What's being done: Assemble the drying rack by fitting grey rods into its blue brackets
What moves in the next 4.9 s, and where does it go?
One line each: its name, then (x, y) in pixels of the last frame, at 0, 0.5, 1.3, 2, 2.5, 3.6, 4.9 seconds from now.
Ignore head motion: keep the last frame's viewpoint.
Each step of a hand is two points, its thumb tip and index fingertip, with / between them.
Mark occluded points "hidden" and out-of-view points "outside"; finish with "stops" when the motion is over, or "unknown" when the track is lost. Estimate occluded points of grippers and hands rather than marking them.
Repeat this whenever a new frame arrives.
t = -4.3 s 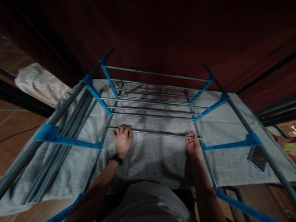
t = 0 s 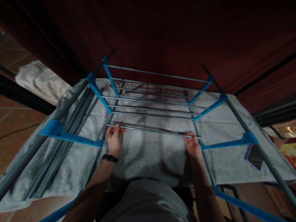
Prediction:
grey metal rod: (154, 131) (153, 132) (152, 131) (152, 132) (149, 131) stops
left hand: (119, 124)/(118, 129) (119, 125)/(117, 131) (138, 128)/(137, 130) (141, 132)/(138, 130) (138, 129)/(135, 130) (137, 128)/(135, 130) (140, 130)/(138, 133)

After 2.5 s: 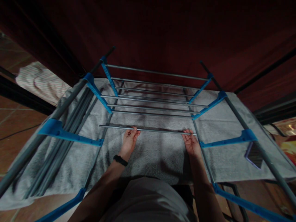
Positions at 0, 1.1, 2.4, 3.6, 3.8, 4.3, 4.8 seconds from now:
right hand: (191, 134)/(191, 132) (192, 134)/(191, 131) (190, 134)/(190, 134) (187, 135)/(188, 134) (185, 135)/(186, 134) (187, 134)/(187, 132) (188, 134)/(188, 132)

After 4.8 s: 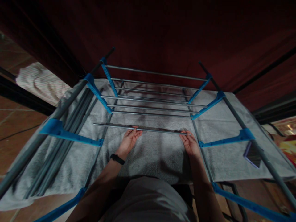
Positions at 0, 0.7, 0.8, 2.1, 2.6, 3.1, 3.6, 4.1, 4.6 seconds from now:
grey metal rod: (143, 129) (141, 129) (140, 129) (144, 123) (137, 102) (142, 91) (179, 110) (161, 131) (153, 135)
left hand: (137, 129)/(136, 129) (138, 130)/(136, 129) (138, 130)/(137, 129) (154, 128)/(150, 126) (161, 128)/(159, 127) (154, 126)/(154, 123) (144, 130)/(145, 127) (137, 136)/(141, 133) (134, 139)/(141, 134)
right hand: (188, 134)/(188, 132) (186, 134)/(185, 135) (184, 134)/(184, 135) (189, 144)/(186, 146) (169, 141)/(166, 144) (161, 142)/(159, 144) (169, 140)/(167, 142) (172, 139)/(170, 140) (183, 137)/(183, 136)

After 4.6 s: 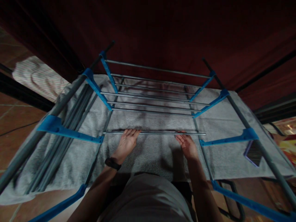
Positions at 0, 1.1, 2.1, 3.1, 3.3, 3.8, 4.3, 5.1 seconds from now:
right hand: (184, 135)/(184, 134) (184, 134)/(186, 137) (184, 134)/(185, 136) (183, 165)/(182, 156) (182, 166)/(182, 157) (182, 166)/(182, 156) (180, 186)/(177, 175) unknown

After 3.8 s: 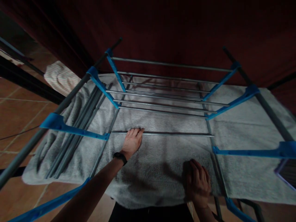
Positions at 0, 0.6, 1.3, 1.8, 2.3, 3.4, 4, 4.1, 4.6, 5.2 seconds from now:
grey metal rod: (160, 133) (160, 132) (157, 131) (157, 130) (156, 129) (156, 130) (157, 131) (157, 130) (156, 129) (163, 125)
left hand: (141, 136)/(144, 130) (141, 134)/(144, 129) (140, 133)/(142, 128) (141, 133)/(142, 128) (141, 133)/(142, 127) (141, 133)/(143, 129) (138, 134)/(143, 130) (138, 133)/(142, 129) (134, 132)/(140, 128) (122, 124)/(125, 119)
right hand: (189, 173)/(190, 163) (185, 196)/(182, 184) unknown

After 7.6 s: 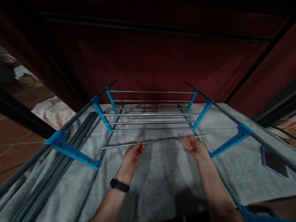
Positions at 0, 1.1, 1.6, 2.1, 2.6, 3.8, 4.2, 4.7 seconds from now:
left hand: (140, 143)/(139, 144) (139, 148)/(144, 146) (140, 149)/(144, 148) (139, 149)/(145, 147) (137, 149)/(145, 143) (138, 146)/(142, 142) (145, 148)/(146, 147) (147, 148)/(148, 146)
right hand: (188, 137)/(188, 136) (191, 139)/(191, 136) (192, 136)/(192, 135) (192, 136)/(192, 135) (190, 137)/(190, 135) (200, 138)/(200, 135) (192, 137)/(193, 134) (176, 139)/(177, 136)

